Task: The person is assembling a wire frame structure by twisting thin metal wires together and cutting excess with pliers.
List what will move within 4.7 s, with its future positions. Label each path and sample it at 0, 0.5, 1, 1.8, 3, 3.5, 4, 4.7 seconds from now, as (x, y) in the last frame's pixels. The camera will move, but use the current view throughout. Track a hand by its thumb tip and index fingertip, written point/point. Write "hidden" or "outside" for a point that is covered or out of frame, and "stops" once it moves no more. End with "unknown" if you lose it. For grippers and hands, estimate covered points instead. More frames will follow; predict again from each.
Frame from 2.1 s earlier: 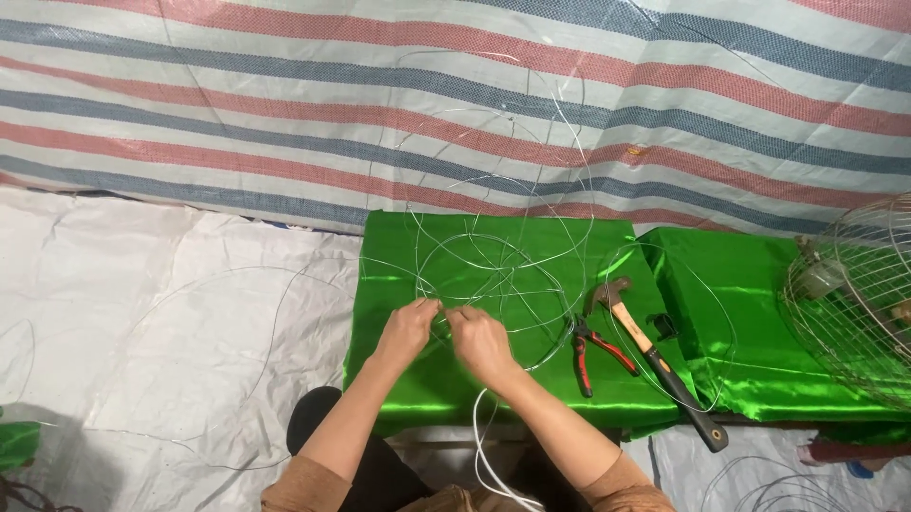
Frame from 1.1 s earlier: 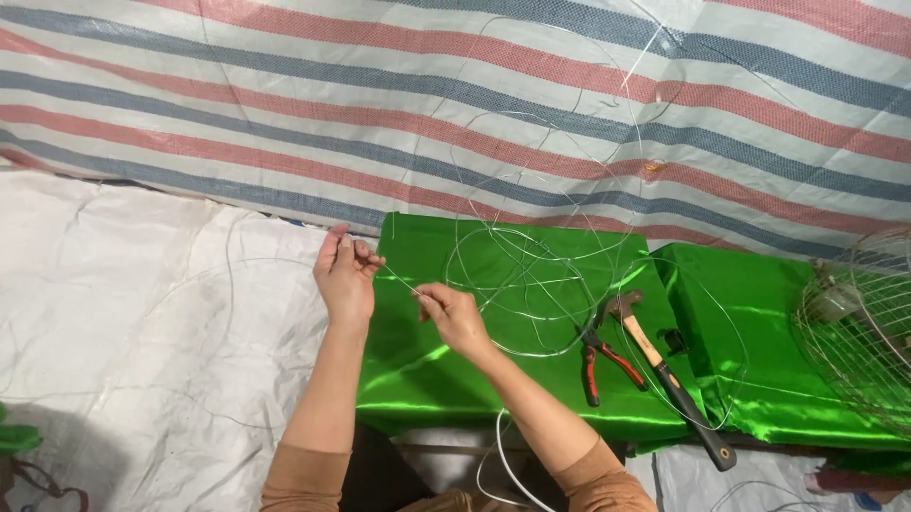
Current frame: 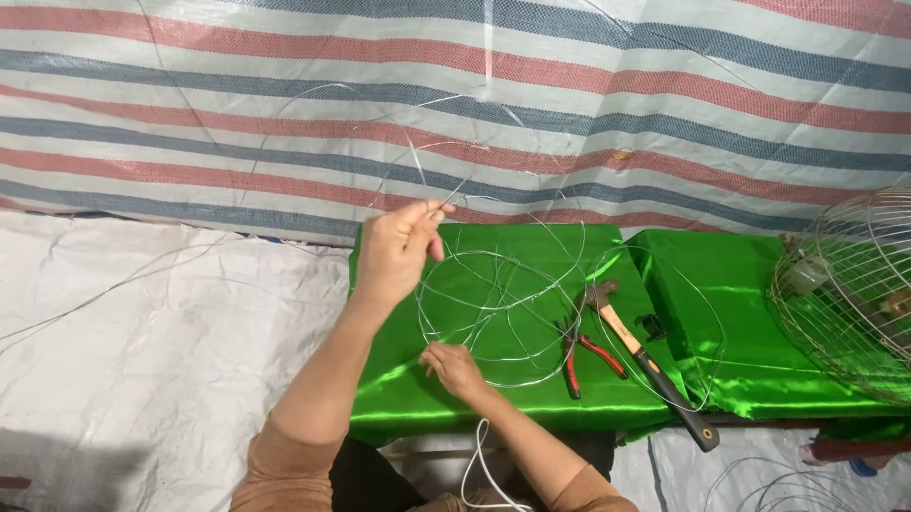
red and black pliers: (579, 348) (579, 348) (579, 348) (579, 348) (579, 348) (585, 321) (598, 334) (658, 421)
cylindrical wire frame: (498, 235) (494, 234) (489, 233) (542, 253) stops
long thin metal wire: (363, 121) (423, 67) (394, 14) (350, 88) (271, 233) (253, 260) (232, 204) (244, 158)
left hand: (436, 211)/(454, 206) (526, 171)/(545, 148) (538, 109)/(541, 96) (540, 111)/(555, 120) (274, 300)/(290, 287) (262, 316)/(276, 318) (258, 329)/(269, 319) (249, 308)/(264, 302)
right hand: (421, 350)/(422, 364) (421, 348)/(420, 359) (419, 354)/(418, 360) (519, 342)/(510, 330) (574, 302)/(576, 280) (578, 345)/(591, 327) (611, 358)/(613, 356) (674, 428)/(678, 436)

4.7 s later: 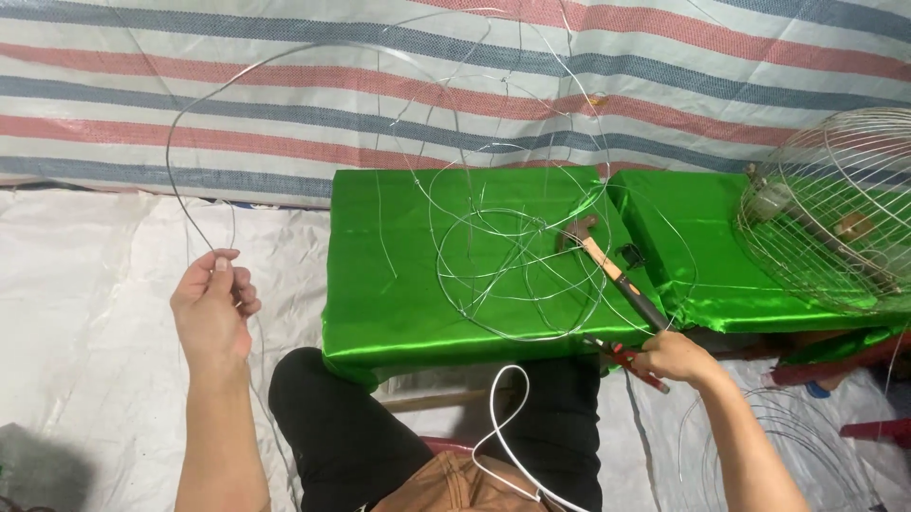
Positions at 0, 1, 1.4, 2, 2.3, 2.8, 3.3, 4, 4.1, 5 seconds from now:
red and black pliers: (623, 357) (429, 344) (372, 316) (366, 321) (360, 323) (354, 328) (342, 345) (559, 317) (538, 302) (433, 291)
cylindrical wire frame: (512, 192) (512, 192) (512, 192) (512, 192) (512, 192) (512, 192) (512, 192) (523, 189) (510, 176) (479, 158)
long thin metal wire: (199, 100) (280, 161) (328, 207) (309, 193) (338, 232) (335, 264) (272, 111) (186, 54) (140, 45) outside
left hand: (217, 261)/(232, 253) (303, 264)/(328, 271) (335, 278)/(350, 288) (338, 309)/(331, 281) (334, 310)/(336, 287) (341, 323)/(327, 291) (307, 308)/(309, 298) (218, 302)/(228, 296) (186, 309)/(198, 302) (215, 298)/(220, 287)
right hand: (637, 361)/(641, 369) (440, 388)/(420, 363) (393, 358)/(394, 323) (396, 350)/(395, 328) (388, 348)/(385, 321) (380, 352)/(382, 323) (373, 357)/(369, 332) (552, 331)/(562, 312) (534, 318)/(541, 300) (444, 312)/(447, 304)

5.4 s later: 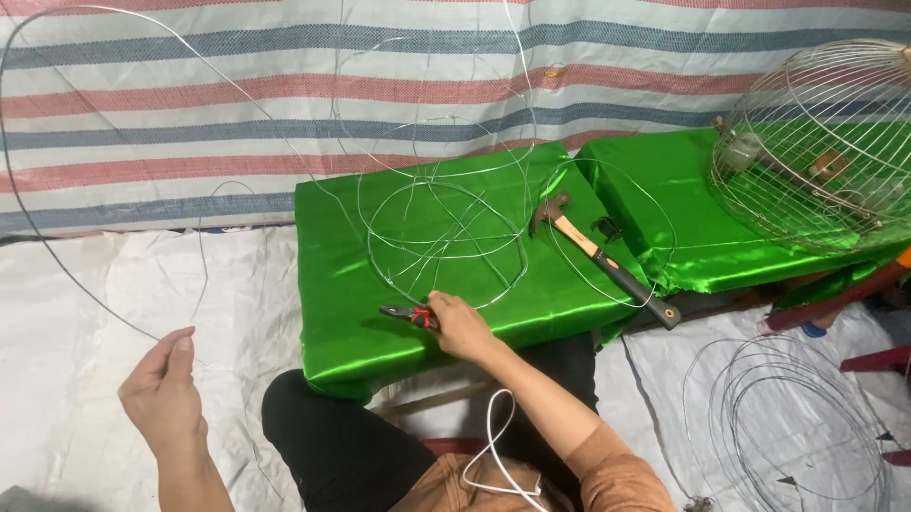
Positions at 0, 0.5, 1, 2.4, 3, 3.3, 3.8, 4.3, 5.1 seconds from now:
red and black pliers: (416, 316) (433, 318) (439, 312) (356, 321) (347, 316) stops
cylindrical wire frame: (441, 168) (444, 175) (435, 168) (424, 168) (463, 179) (472, 176) (475, 175) (467, 173) (454, 175)
long thin metal wire: (21, 28) (172, 219) (304, 264) (123, 203) (3, 38) outside (36, 30) (87, 21) (256, 111)
left hand: (185, 344)/(186, 332) (180, 348)/(143, 326) (334, 306)/(322, 282) (341, 311)/(326, 298) (398, 264)/(405, 243) (423, 254)/(431, 243) (425, 255)/(430, 249) (411, 260)/(424, 269) (435, 270)/(446, 269)
right hand: (440, 327)/(435, 311) (448, 331)/(447, 316) (455, 333)/(450, 311) (384, 333)/(380, 323) (454, 262)/(447, 265) (473, 264)/(469, 269) (475, 276)/(473, 269) (426, 251)/(428, 232) (441, 181)/(441, 177)

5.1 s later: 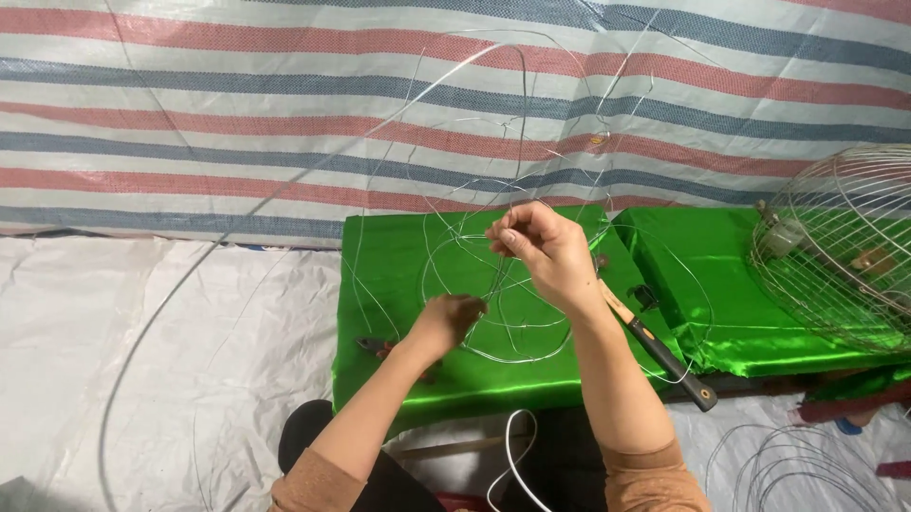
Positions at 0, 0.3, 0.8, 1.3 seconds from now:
long thin metal wire: (342, 149) (395, 191) (436, 329) (244, 95)
left hand: (476, 312)/(487, 311) (475, 311)/(484, 306) (455, 317)/(474, 299) (470, 309)/(475, 311)
right hand: (503, 233)/(503, 229) (492, 284)/(496, 271) (484, 299)/(484, 304) (517, 310)/(521, 318)

